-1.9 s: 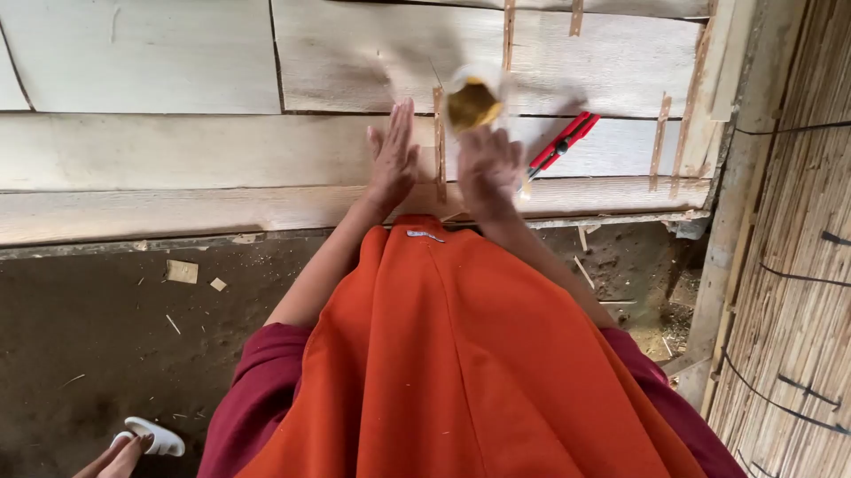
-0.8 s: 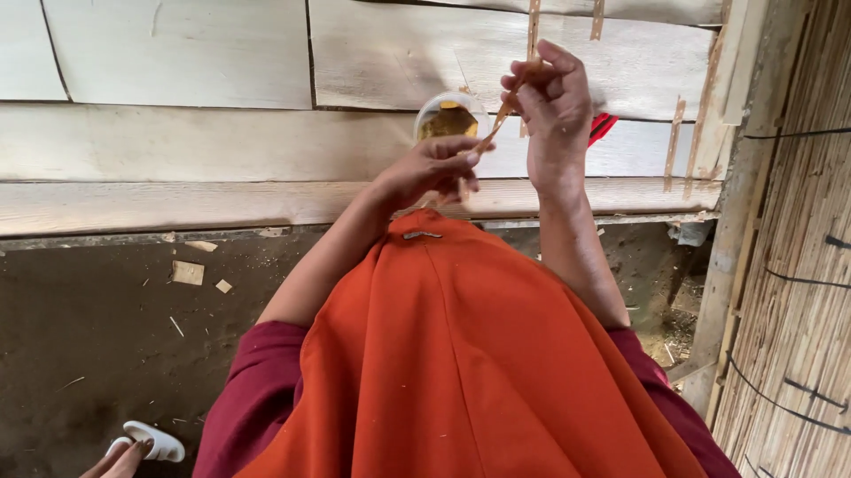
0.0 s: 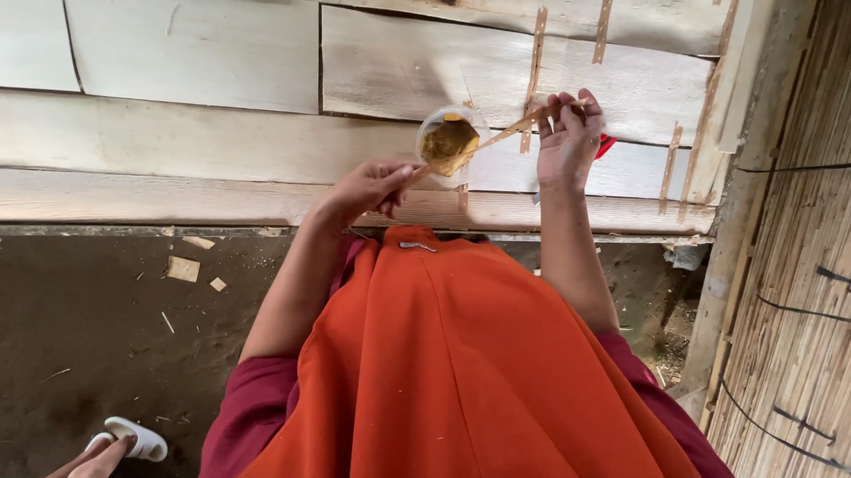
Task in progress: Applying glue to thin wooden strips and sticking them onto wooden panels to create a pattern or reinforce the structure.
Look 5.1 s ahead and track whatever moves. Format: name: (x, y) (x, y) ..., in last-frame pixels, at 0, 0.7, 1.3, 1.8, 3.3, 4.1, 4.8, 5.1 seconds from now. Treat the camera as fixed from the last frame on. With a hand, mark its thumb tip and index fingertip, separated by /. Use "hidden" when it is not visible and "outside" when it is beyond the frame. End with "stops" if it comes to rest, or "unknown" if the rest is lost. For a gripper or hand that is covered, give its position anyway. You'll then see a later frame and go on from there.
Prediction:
thin perforated brown strip: (479, 146) (464, 149) (457, 133) (363, 128) (273, 109) (253, 36) (308, 31) (314, 35)
left hand: (411, 172)/(427, 168) (407, 175)/(413, 143) (426, 156)/(418, 112) (332, 131)/(324, 89) (235, 40)/(241, 39) outside outside outside
right hand: (563, 110)/(583, 94) (568, 117)/(588, 90) (425, 189)/(423, 143) (422, 177)/(425, 138) (350, 126)/(338, 120) (251, 84)/(266, 62) (303, 91)/(304, 102) (306, 89)/(307, 97)

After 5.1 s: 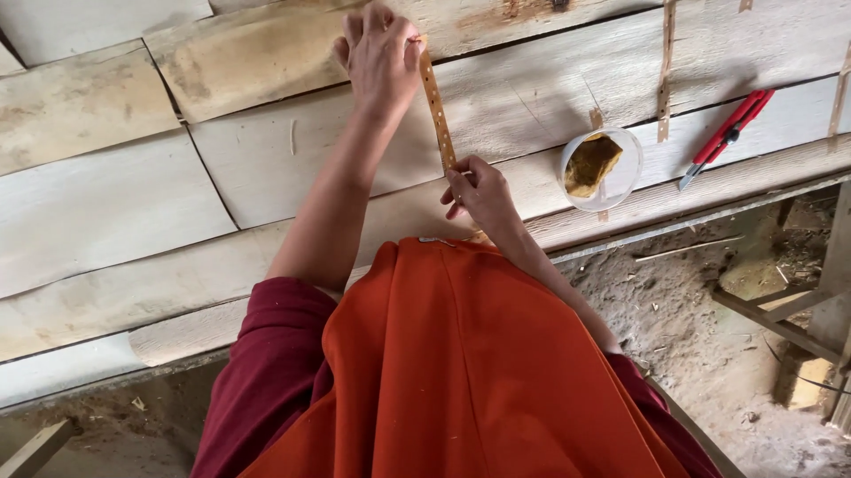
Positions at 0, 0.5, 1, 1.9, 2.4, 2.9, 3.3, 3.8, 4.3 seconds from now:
thin perforated brown strip: (437, 112) (436, 113) (440, 124) (440, 135) stops
left hand: (413, 43)/(407, 44) (403, 39)/(408, 25) (437, 76)/(431, 38) (435, 85)/(433, 44) (444, 105)/(430, 43) (447, 110)/(444, 64) (445, 136)/(443, 102) (447, 140)/(443, 101) (408, 143)/(443, 97)
right hand: (448, 174)/(448, 179) (446, 171)/(445, 178) (445, 170)/(445, 175) (453, 194)/(450, 208) (450, 194)/(448, 209) (452, 195)/(447, 209) (450, 196)/(459, 202) (454, 195)/(452, 182) (454, 192)/(454, 196)

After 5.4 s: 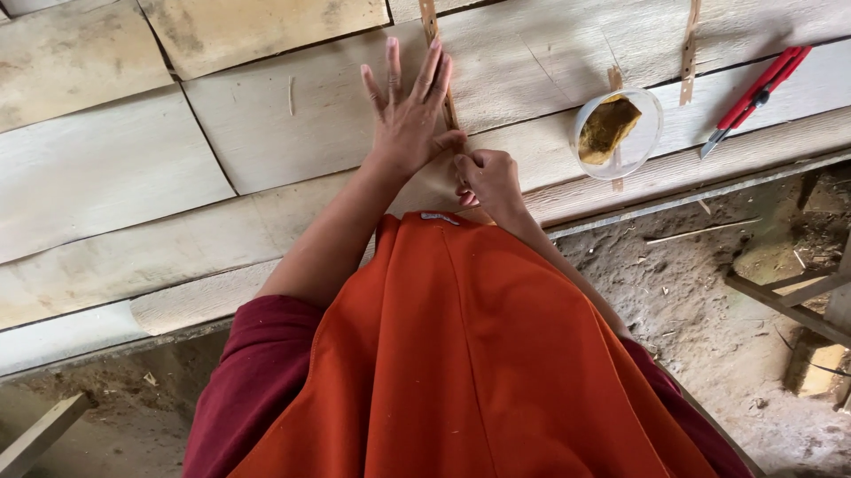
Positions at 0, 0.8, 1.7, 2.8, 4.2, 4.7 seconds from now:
thin perforated brown strip: (449, 106) (449, 105) (448, 99) (440, 43) (437, 34) (436, 44)
thin perforated brown strip: hidden hidden hidden (493, 112) (487, 82) (504, 82)
left hand: (475, 140)/(447, 57) (476, 164)/(447, 57) (471, 161)/(444, 56) (472, 162)/(450, 57) (477, 164)/(461, 66) (465, 118)/(456, 63)
right hand: (458, 159)/(458, 181) (463, 170)/(467, 187) (445, 172)/(455, 163) outside (435, 128)/(480, 63) (443, 167)/(479, 101)

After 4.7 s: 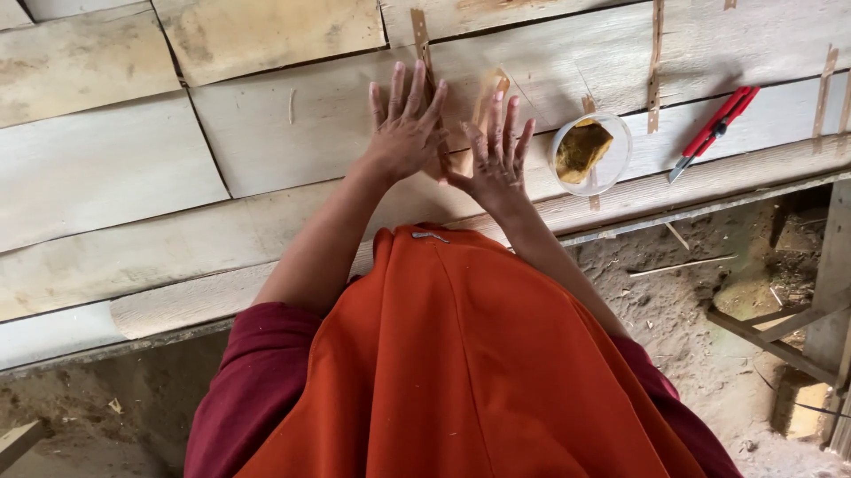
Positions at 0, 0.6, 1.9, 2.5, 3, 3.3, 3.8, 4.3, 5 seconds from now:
thin perforated brown strip: (425, 64) (422, 52) (429, 110) stops
thin perforated brown strip: (487, 100) (512, 141) (590, 140) (625, 137) (590, 117) (603, 151) (684, 215) (614, 199) (632, 213)
left hand: (451, 130)/(443, 79) (501, 114)/(502, 66) (527, 169)/(523, 189) (568, 178)/(568, 203) (573, 172)/(571, 198) (610, 171)/(613, 195) (680, 220)/(660, 249) (611, 197)/(603, 217) (575, 210)/(605, 157)
right hand: (430, 177)/(464, 116) (530, 134)/(538, 128) (655, 132)/(674, 107) (696, 128)/(732, 73) (557, 198)/(569, 159) (557, 189)/(568, 153) (669, 194)/(628, 165) (612, 210)/(611, 211) (598, 173)/(592, 185)

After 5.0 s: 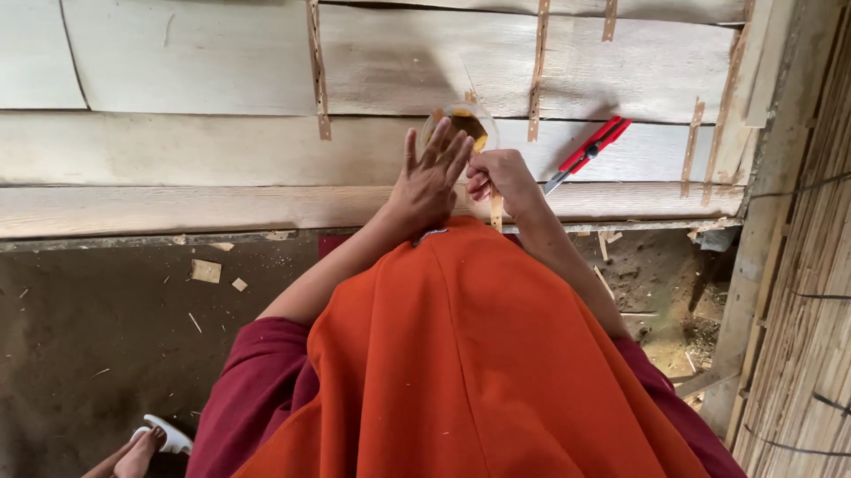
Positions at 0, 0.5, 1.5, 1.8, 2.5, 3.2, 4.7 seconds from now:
thin perforated brown strip: (496, 206) (475, 157) (215, 161) (210, 203) (181, 307) (248, 233) (249, 243)
left hand: (444, 193)/(470, 141) (427, 179)/(460, 125) (230, 188)/(233, 175) (201, 237)/(218, 214) (219, 204)/(213, 197) (214, 215)/(224, 179) (219, 220)/(238, 191)
right hand: (472, 162)/(467, 174) (483, 162)/(478, 179) (238, 198)/(248, 166) (187, 212)/(187, 202) (203, 264)/(211, 274) (232, 192)/(239, 203) (253, 214)/(259, 222)

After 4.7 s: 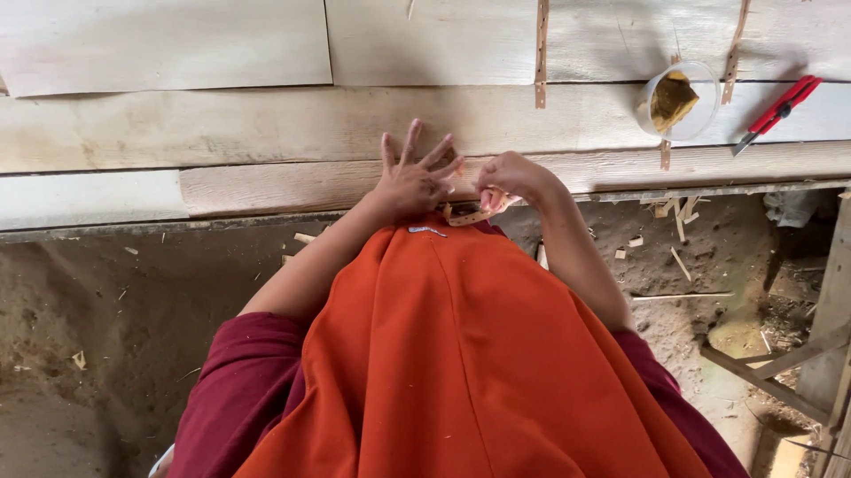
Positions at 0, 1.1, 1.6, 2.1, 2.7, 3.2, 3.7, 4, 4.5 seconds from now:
thin perforated brown strip: (472, 212) (583, 178) (658, 102) (652, 97) outside outside outside outside outside
left hand: (450, 190)/(462, 161) (519, 115)/(533, 74) (629, 133)/(629, 132) (602, 140)/(606, 119) outside (618, 3)/outside outside outside outside
right hand: (477, 184)/(478, 192) (619, 151)/(620, 136) (718, 71)/(730, 44) (747, 32)/(739, 26) outside outside outside outside outside

